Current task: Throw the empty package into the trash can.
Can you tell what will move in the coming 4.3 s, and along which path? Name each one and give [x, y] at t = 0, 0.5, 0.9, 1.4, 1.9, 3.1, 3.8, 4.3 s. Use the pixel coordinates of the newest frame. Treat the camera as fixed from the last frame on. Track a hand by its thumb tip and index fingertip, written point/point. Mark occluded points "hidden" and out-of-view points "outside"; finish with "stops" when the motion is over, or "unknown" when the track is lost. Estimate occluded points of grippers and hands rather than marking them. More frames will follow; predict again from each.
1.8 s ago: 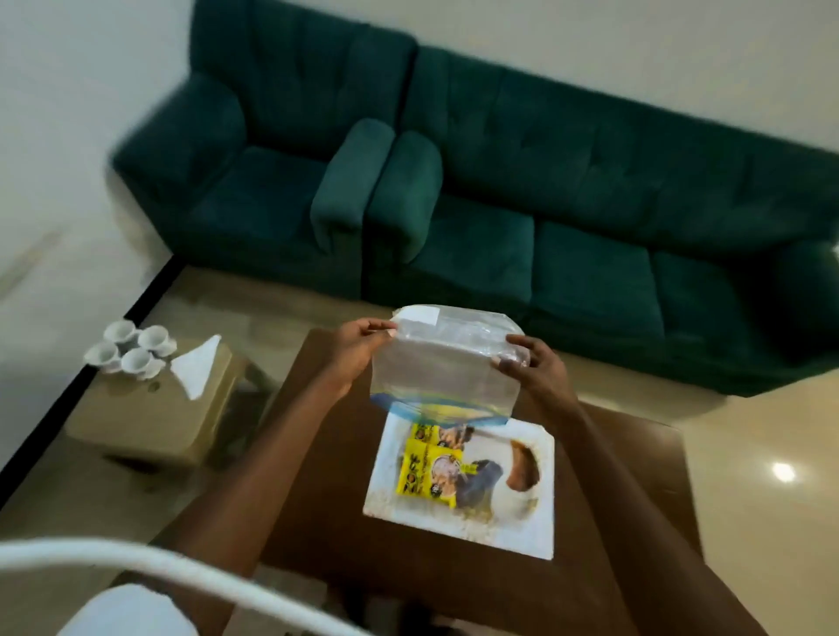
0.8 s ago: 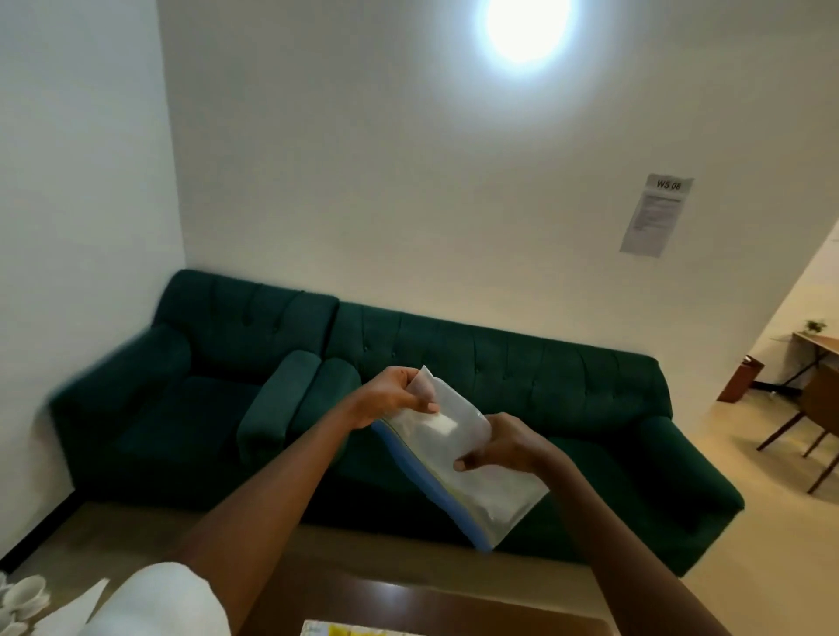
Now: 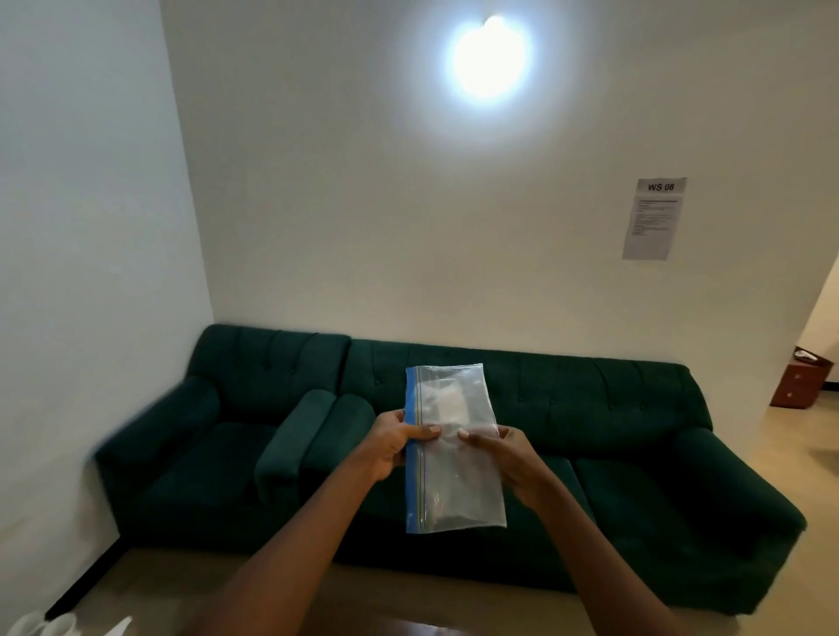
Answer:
clear zip bag with blue seal: [454, 449] [419, 429] [411, 432] [417, 435] [424, 431] [419, 426] [545, 501] outside
left hand: [443, 436]/[433, 426] [391, 404]/[369, 393] [388, 446]/[378, 389] [389, 423]/[386, 407] [397, 435]/[398, 418] [383, 430]/[391, 413] [523, 464]/[545, 497] outside
right hand: [459, 441]/[463, 438] [439, 421]/[467, 400] [425, 456]/[438, 414] [435, 423]/[442, 421] [419, 429]/[437, 407] [426, 435]/[421, 416] [558, 530]/[552, 494] outside

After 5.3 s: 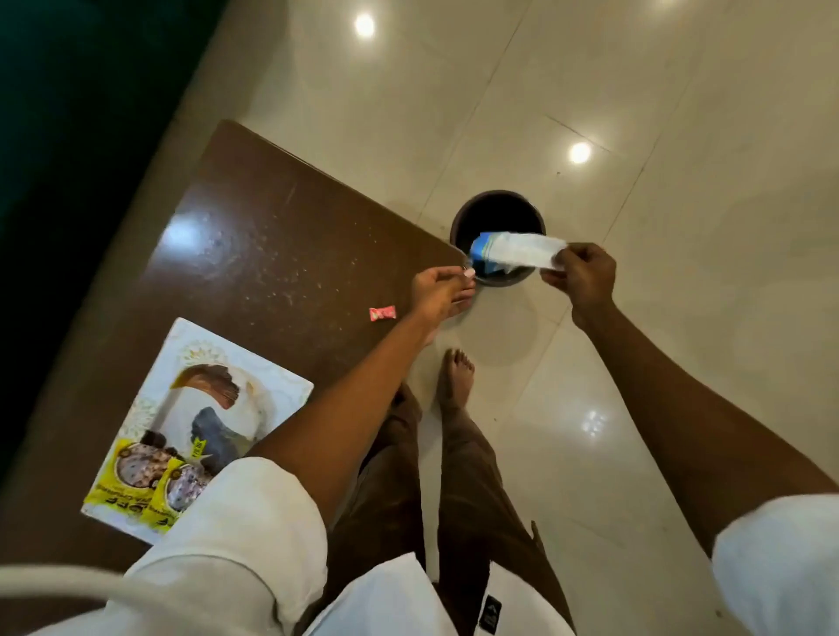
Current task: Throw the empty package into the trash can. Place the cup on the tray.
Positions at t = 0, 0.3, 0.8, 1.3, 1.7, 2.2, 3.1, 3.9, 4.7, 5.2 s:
clear zip bag with blue seal: [516, 252] [527, 246] [478, 253] [478, 253] hidden hidden hidden hidden hidden hidden
left hand: [473, 277]/[464, 277] [484, 300]/[484, 296] [466, 296]/[467, 290] [404, 309]/[408, 307] [128, 520]/[142, 516] outside outside outside outside outside
right hand: [556, 266]/[558, 261] [551, 250]/[558, 250] [509, 257]/[533, 251] [444, 217]/[449, 213] [256, 316]/[280, 315] outside unknown

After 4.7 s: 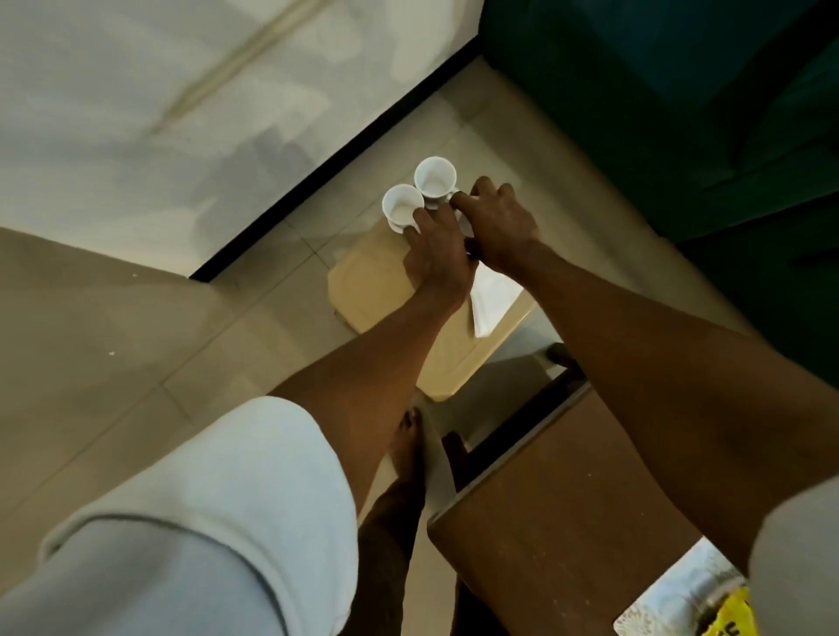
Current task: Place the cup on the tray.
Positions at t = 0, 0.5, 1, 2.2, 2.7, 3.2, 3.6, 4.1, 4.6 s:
small white cup: [460, 226] outside hidden outside outside outside stops
small white cup: [468, 212] outside hidden outside outside stops
left hand: [478, 237]/[448, 205] outside unknown
right hand: [463, 248]/[458, 198] outside unknown

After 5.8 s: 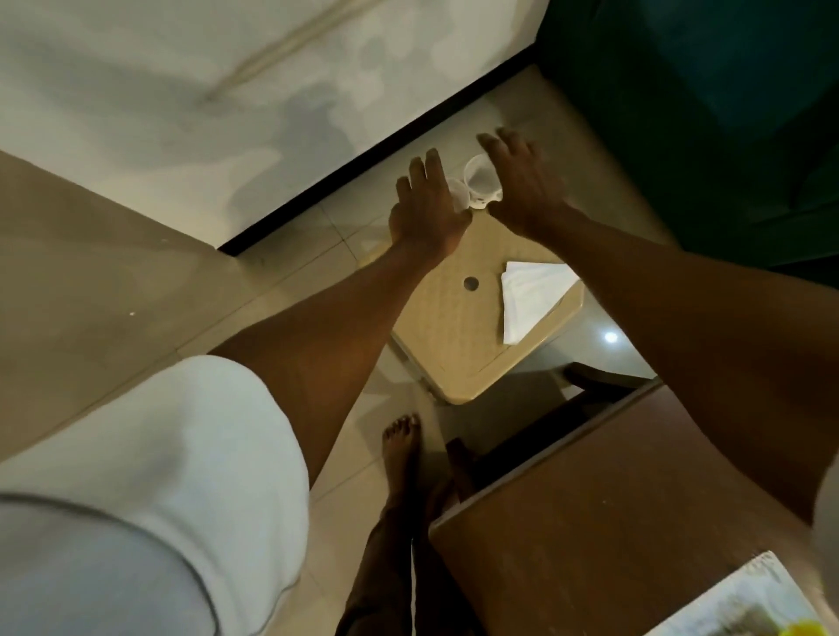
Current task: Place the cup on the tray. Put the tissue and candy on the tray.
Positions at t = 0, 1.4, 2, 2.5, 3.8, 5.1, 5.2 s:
small white cup: [454, 195] hidden hidden outside outside hidden hidden
small white cup: [482, 178] hidden hidden outside outside hidden hidden

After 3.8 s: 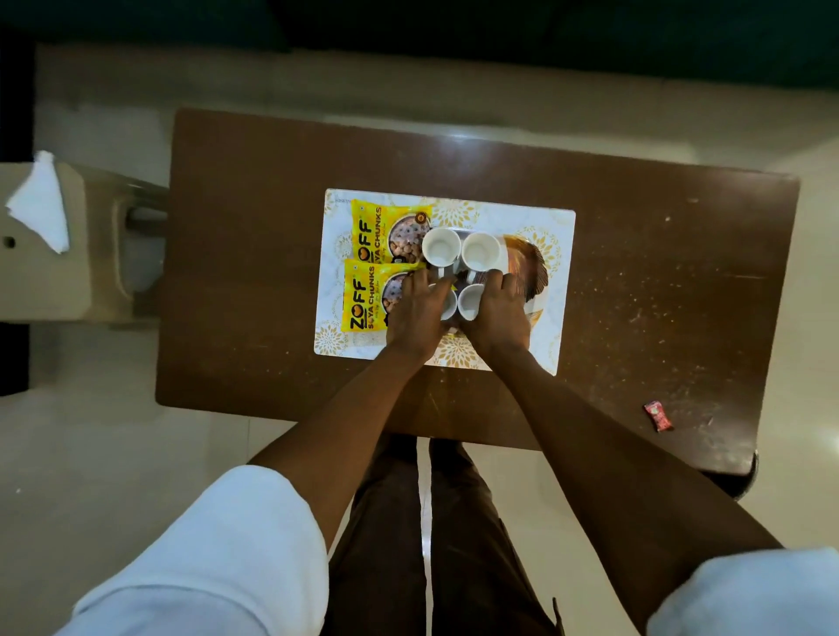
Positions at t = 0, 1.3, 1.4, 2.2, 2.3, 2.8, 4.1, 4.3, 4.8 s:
white folded triangular tissue: [41, 203] [41, 203] [41, 203] [41, 203] [41, 203] [43, 199] outside hidden hidden

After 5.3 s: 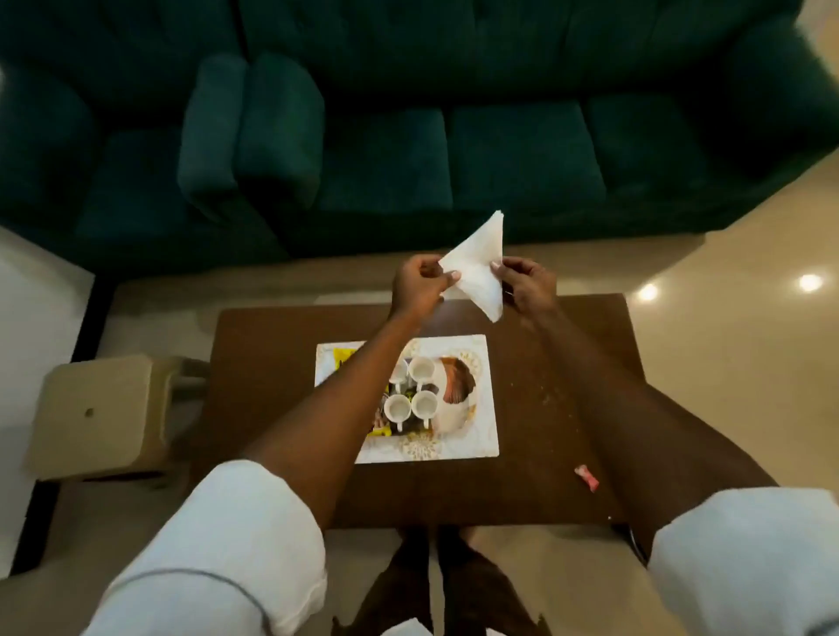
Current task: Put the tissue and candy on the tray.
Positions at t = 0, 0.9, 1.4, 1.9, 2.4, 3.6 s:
white folded triangular tissue: [478, 265] [452, 388] stops
small red wrapped candy: [587, 477] [587, 477] [587, 477] [587, 477] [586, 475] [486, 395]
left hand: [454, 281]/[440, 270] [461, 429]/[454, 408] [461, 427]/[460, 410] [563, 480]/[569, 478] [579, 487]/[576, 472] [490, 404]/[486, 393]
right hand: [494, 272]/[497, 270] [461, 387]/[468, 385] [471, 388]/[478, 390] [596, 463]/[596, 459] [592, 478]/[597, 475] [495, 392]/[495, 388]

